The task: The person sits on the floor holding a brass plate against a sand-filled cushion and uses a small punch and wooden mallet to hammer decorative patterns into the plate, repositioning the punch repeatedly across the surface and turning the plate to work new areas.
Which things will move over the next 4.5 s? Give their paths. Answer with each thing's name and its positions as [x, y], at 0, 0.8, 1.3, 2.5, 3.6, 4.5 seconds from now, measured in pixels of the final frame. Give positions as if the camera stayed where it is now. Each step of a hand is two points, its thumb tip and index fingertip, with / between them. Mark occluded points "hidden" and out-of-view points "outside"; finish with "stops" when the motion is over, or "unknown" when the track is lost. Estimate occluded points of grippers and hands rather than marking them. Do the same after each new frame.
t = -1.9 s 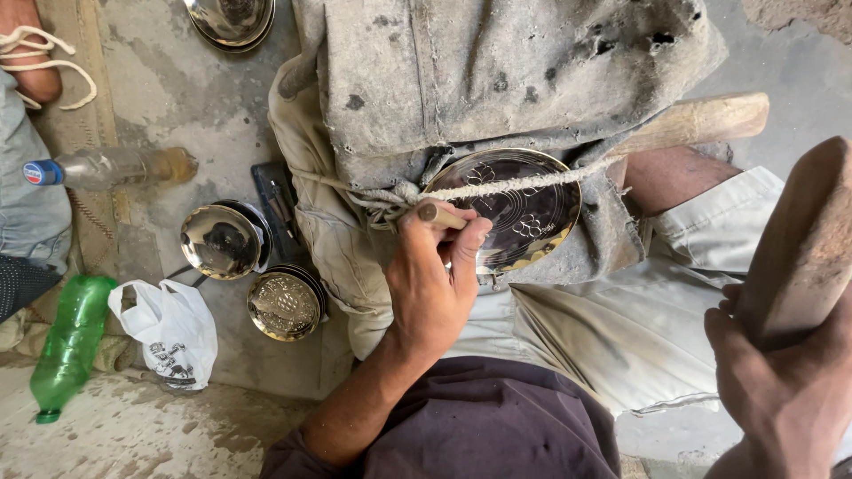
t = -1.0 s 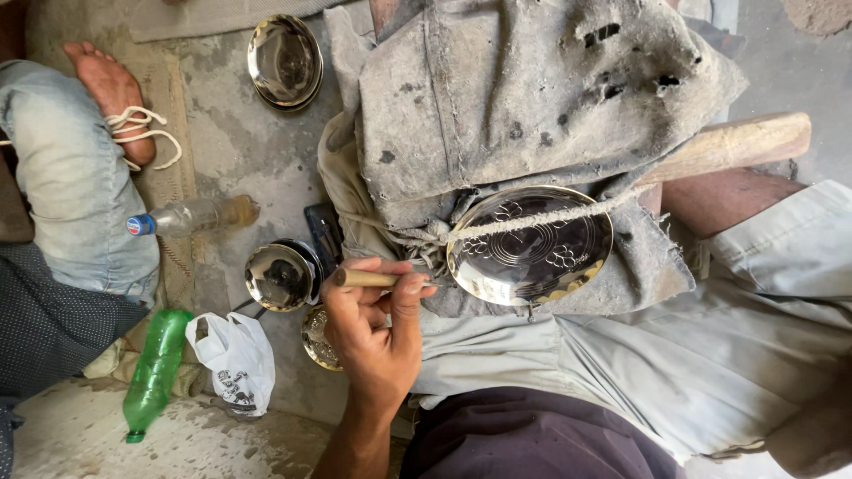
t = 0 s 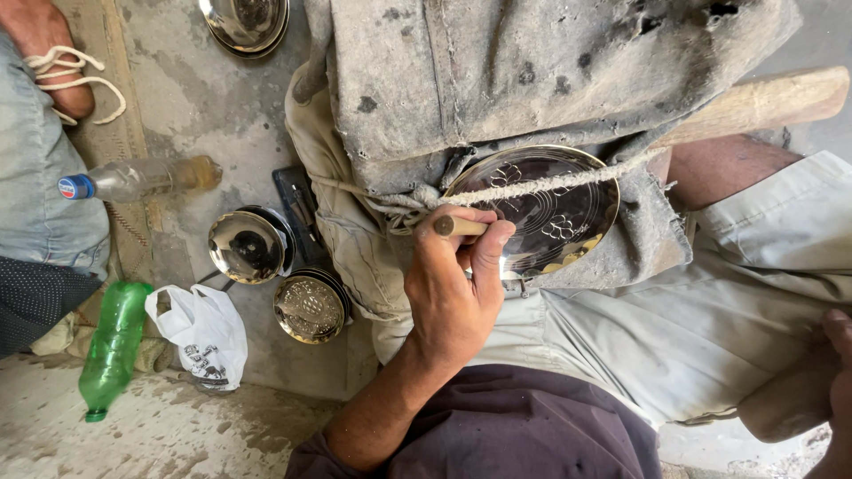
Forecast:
small metal punch: [463, 228] [359, 257] [354, 259] [482, 216] [610, 253] [508, 184]
wooden mallet bar: [793, 399] [791, 401] [793, 401] [639, 153] [662, 324] [771, 201]
left hand: [506, 229]/[475, 218] [407, 247]/[366, 239] [400, 250]/[360, 240] [521, 229]/[494, 219] [559, 239]/[604, 227] [525, 208]/[506, 177]
right hand: [828, 311]/[816, 318] [826, 311]/[818, 319] [826, 313]/[815, 321] [756, 201]/[749, 144] [653, 353]/[695, 312] [739, 199]/[745, 137]

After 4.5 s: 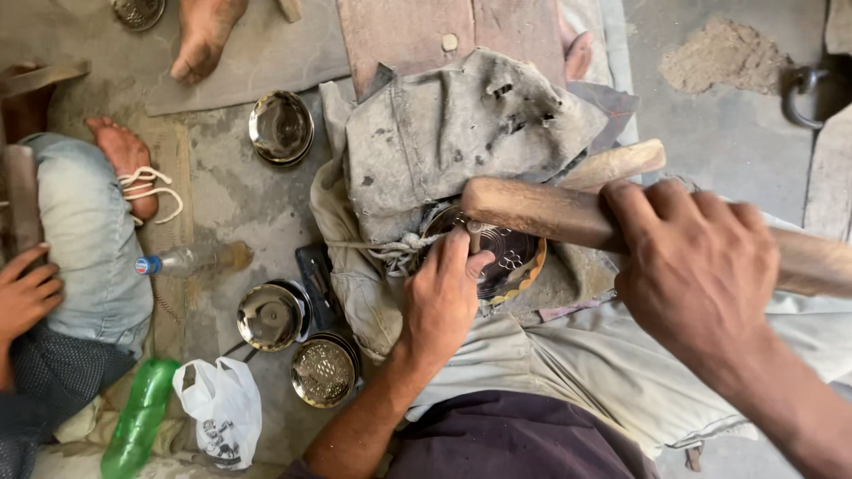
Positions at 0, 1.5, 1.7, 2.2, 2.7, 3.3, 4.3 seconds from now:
small metal punch: [474, 237] [550, 273] [558, 298] [495, 236] [503, 231] [447, 263] [464, 242]
wooden mallet bar: [652, 230] [685, 321] [657, 357] [699, 281] [657, 253] [547, 205] [770, 283]
left hand: [489, 254]/[471, 232] [515, 285]/[538, 268] [520, 293]/[549, 285] [492, 261]/[486, 223] [498, 260]/[490, 229] [476, 273]/[453, 270] [484, 269]/[460, 238]
right hand: [633, 232]/[623, 190] [661, 350]/[679, 312] [632, 383]/[655, 348] [669, 313]/[715, 286] [658, 253]/[658, 206] [602, 225]/[589, 179] [709, 346]/[753, 317]

